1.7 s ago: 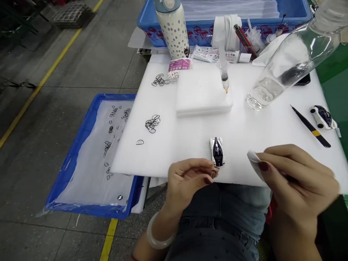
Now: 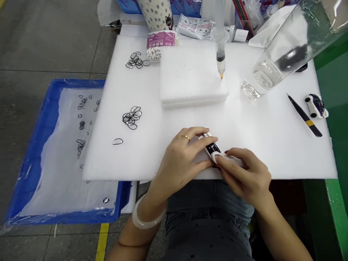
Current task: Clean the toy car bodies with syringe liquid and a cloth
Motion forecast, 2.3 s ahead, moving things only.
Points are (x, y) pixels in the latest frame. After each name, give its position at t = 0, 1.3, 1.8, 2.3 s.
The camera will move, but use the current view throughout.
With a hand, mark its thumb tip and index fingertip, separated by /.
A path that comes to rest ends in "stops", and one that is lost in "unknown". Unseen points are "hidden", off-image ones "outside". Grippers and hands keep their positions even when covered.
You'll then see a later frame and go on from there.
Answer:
white cleaning cloth: (227, 159) (257, 129) stops
black and white toy car body: (212, 147) (230, 143) (316, 167) outside
black and white toy car body: (316, 107) (316, 107) (316, 107) (323, 105)
left hand: (214, 155)/(217, 139) (217, 172)/(211, 130) (215, 158)/(215, 139) (215, 160)/(216, 133)
right hand: (223, 163)/(217, 157) (232, 146)/(240, 123) (339, 125)/outside (302, 110)/(324, 86)

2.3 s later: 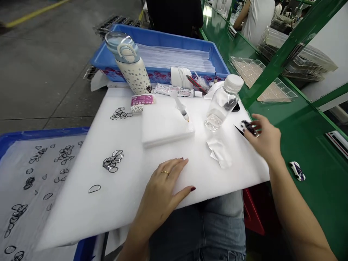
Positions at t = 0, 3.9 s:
black and white toy car body: (250, 128) (196, 175)
left hand: (191, 183)/(188, 160) (204, 181)/(196, 166)

